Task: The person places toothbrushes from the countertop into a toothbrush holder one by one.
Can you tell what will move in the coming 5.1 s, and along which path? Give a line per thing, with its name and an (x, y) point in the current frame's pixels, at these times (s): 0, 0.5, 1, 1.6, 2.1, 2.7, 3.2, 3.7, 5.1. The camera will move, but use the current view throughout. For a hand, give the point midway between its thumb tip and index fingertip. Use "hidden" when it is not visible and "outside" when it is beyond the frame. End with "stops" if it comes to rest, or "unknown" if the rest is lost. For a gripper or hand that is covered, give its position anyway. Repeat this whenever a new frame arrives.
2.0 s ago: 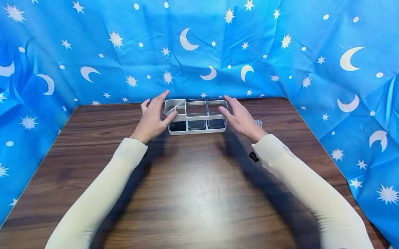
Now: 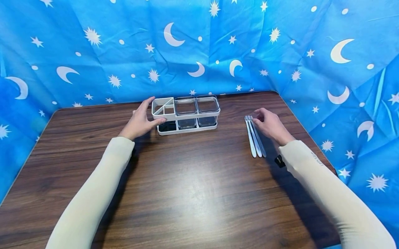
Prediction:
dark gray toothbrush: (259, 138) (259, 138) (259, 138) (258, 138) (259, 138) (262, 134) (264, 127) (263, 117) (243, 91)
right hand: (252, 116) (255, 126) (255, 129) (255, 130) (256, 130) (260, 130) (262, 121) (262, 112) (240, 92)

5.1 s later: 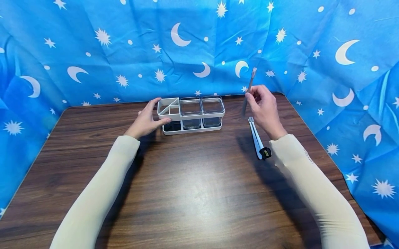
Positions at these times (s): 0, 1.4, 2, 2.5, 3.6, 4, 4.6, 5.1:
dark gray toothbrush: (249, 92) (217, 88) (200, 87) (185, 93) (170, 104) (169, 108) stops
right hand: (245, 93) (214, 85) (197, 86) (182, 90) (166, 104) (166, 108) (166, 111) (171, 107)

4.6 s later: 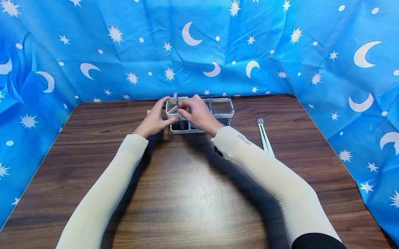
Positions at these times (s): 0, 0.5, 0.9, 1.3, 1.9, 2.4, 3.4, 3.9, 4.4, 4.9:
right hand: (175, 110) (180, 106) (192, 101) (199, 100) (224, 98) (235, 100) (248, 105) (254, 111) (257, 117) (260, 124)

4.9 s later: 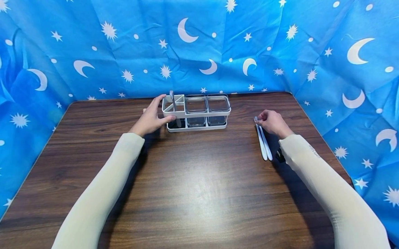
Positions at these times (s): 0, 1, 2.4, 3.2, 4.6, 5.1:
pale lavender-white toothbrush: (264, 140) (264, 139) (269, 131) (268, 123) (249, 99) (234, 95)
right hand: (257, 121) (259, 124) (263, 115) (264, 106) (249, 85) (234, 80)

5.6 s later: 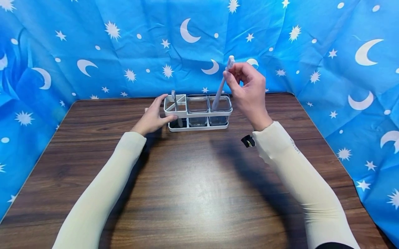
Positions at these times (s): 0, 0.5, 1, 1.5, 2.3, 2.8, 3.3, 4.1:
pale lavender-white toothbrush: (222, 85) (202, 80) (188, 88) (184, 100) (182, 108) (181, 109) stops
right hand: (224, 70) (203, 69) (187, 79) (180, 89) (178, 100) (176, 101) (181, 102) (200, 98)

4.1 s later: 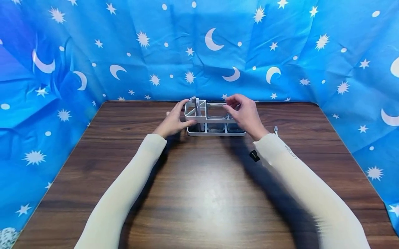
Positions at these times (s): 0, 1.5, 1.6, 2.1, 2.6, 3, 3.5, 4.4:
pale mint-white toothbrush: (276, 132) (276, 132) (276, 132) (276, 132) (276, 132) (276, 132) (287, 149) (288, 147)
right hand: (222, 104) (270, 115) (271, 116) (276, 123) (278, 128) (278, 133) stops

